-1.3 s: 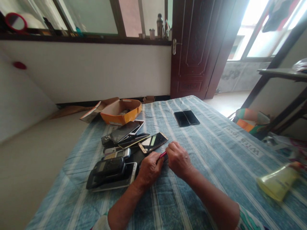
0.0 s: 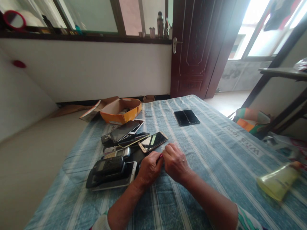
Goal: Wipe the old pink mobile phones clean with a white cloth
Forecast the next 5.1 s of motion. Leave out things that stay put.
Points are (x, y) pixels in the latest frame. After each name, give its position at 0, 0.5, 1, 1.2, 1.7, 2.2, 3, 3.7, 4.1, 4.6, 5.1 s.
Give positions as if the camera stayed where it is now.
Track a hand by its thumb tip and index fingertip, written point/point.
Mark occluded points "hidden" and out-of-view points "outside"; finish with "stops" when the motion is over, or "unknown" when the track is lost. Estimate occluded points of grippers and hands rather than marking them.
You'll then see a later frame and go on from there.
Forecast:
pink mobile phone: (162, 156) (165, 154) (165, 154) (166, 153) (166, 151) (170, 147) (170, 140) (154, 155) stops
small white cloth: hidden hidden hidden (174, 144) (176, 149) (177, 148) (175, 146) (156, 149) (161, 155) (160, 156) (164, 160)
left hand: (163, 156)/(165, 160) (163, 157)/(166, 158) (163, 157)/(165, 157) (163, 156)/(165, 158) (163, 156)/(165, 158) (169, 150)/(169, 155) (171, 141)/(174, 142) (158, 154)/(160, 154) (157, 155)/(160, 152) (156, 155)/(159, 153) (154, 154)/(157, 150)
right hand: (165, 154)/(164, 160) (174, 148)/(171, 154) (174, 147)/(170, 150) (175, 144)/(171, 143) (176, 143)/(173, 143) (176, 143)/(173, 143) (177, 140)/(172, 139) (160, 154)/(153, 157) (168, 149)/(158, 148) (166, 150)/(157, 149) (166, 155)/(159, 155)

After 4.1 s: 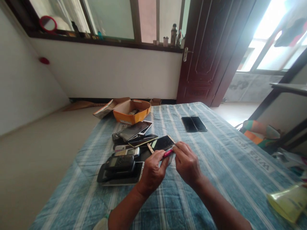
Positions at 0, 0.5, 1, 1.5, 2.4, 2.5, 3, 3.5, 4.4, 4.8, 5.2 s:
small white cloth: (171, 157) (170, 158) (172, 162) (171, 163) (172, 162) (171, 162) (172, 163) (173, 165) (166, 152) (171, 154) (173, 156)
right hand: (179, 152)/(169, 150) (177, 152)/(167, 151) (174, 158)/(167, 157) (173, 157)/(167, 157) (174, 156)/(168, 155) (174, 156)/(167, 156) (173, 156)/(167, 156) (174, 158)/(167, 157) (170, 157)/(160, 155) (175, 151)/(167, 150) (173, 151)/(168, 150)

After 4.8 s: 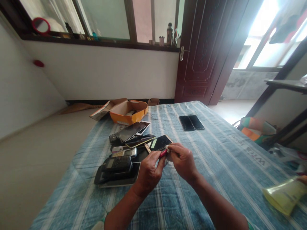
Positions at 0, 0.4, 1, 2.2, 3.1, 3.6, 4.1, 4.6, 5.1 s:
pink mobile phone: (163, 155) (165, 154) (165, 155) (163, 155) (162, 158) (159, 164) (165, 169) (166, 170) (165, 174)
small white cloth: (168, 154) (170, 156) (171, 163) (170, 163) (168, 154) (172, 160) (177, 167) (177, 167) (172, 170)
left hand: (165, 157)/(167, 154) (164, 157)/(167, 154) (163, 157)/(166, 153) (162, 155)/(164, 153) (161, 159)/(163, 155) (155, 169)/(159, 162) (159, 177)/(164, 170) (160, 179)/(165, 172) (160, 183)/(166, 178)
right hand: (171, 151)/(164, 150) (170, 151)/(165, 150) (171, 156)/(164, 154) (171, 158)/(164, 159) (171, 155)/(164, 156) (173, 160)/(166, 163) (177, 161)/(173, 158) (177, 161)/(175, 158) (176, 168)/(170, 169)

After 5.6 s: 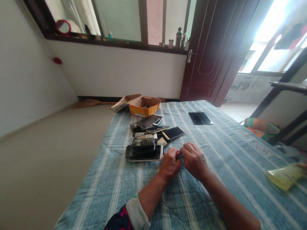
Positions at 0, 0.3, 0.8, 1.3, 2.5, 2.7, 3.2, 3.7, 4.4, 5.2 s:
pink mobile phone: (178, 155) (178, 154) (180, 153) (181, 151) (181, 151) (182, 150) (181, 151) (181, 151) (182, 150) (183, 149)
small white cloth: hidden hidden hidden (187, 149) (185, 148) (189, 147) (188, 142) (181, 150) (186, 148) (191, 146)
left hand: (176, 160)/(181, 157) (180, 156)/(182, 157) (181, 151)/(183, 155) (180, 152)/(183, 152) (181, 153)/(183, 153) (180, 153)/(183, 153) (181, 152)/(183, 154) (182, 152)/(184, 154) (181, 152)/(183, 153) (180, 151)/(182, 151)
right hand: (185, 152)/(182, 156) (184, 152)/(181, 156) (186, 151)/(182, 156) (190, 147)/(185, 149) (189, 149)/(184, 152) (192, 146)/(186, 149) (191, 142)/(188, 138) (184, 151)/(182, 155) (191, 147)/(186, 150) (196, 145)/(187, 144)

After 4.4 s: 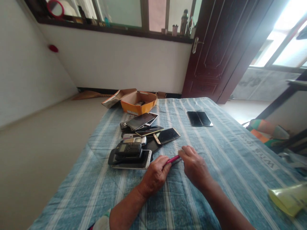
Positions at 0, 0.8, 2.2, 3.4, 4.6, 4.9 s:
pink mobile phone: (173, 160) (174, 158) (174, 158) (172, 160) (176, 154) (177, 150)
small white cloth: (177, 158) (184, 155) (185, 153) hidden (178, 153) (183, 149)
left hand: (171, 163)/(174, 163) (170, 161)/(173, 161) (170, 161)/(172, 160) (170, 161)/(173, 160) (174, 155)/(174, 160) (180, 151)/(180, 155)
right hand: (183, 156)/(177, 159) (189, 155)/(179, 153) (187, 154)/(180, 152) (181, 156)/(174, 159) (181, 156)/(174, 153) (185, 151)/(179, 147)

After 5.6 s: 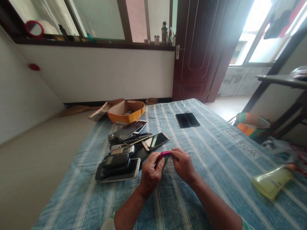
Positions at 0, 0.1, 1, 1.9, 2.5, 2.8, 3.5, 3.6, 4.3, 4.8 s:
pink mobile phone: (164, 158) (163, 159) (162, 160) (155, 164) (155, 165) (155, 165) (158, 165) (158, 165) (156, 166) (151, 170)
small white cloth: (171, 157) (171, 158) (168, 157) (164, 161) (164, 161) (165, 162) (161, 161) (160, 161) (162, 165) (163, 168)
left hand: (163, 159)/(165, 156) (162, 159)/(164, 156) (163, 160)/(165, 158) (151, 165)/(154, 162) (152, 166)/(155, 162) (154, 166)/(156, 162) (160, 166)/(163, 167) (161, 166)/(163, 166) (154, 168)/(157, 163) (147, 174)/(149, 171)
right hand: (174, 157)/(166, 155) (172, 159)/(165, 157) (171, 158)/(164, 154) (169, 166)/(159, 165) (169, 167)/(160, 167) (170, 165)/(161, 166) (164, 166)/(153, 164) (166, 162)/(156, 163) (168, 166)/(158, 165) (167, 169)/(158, 166)

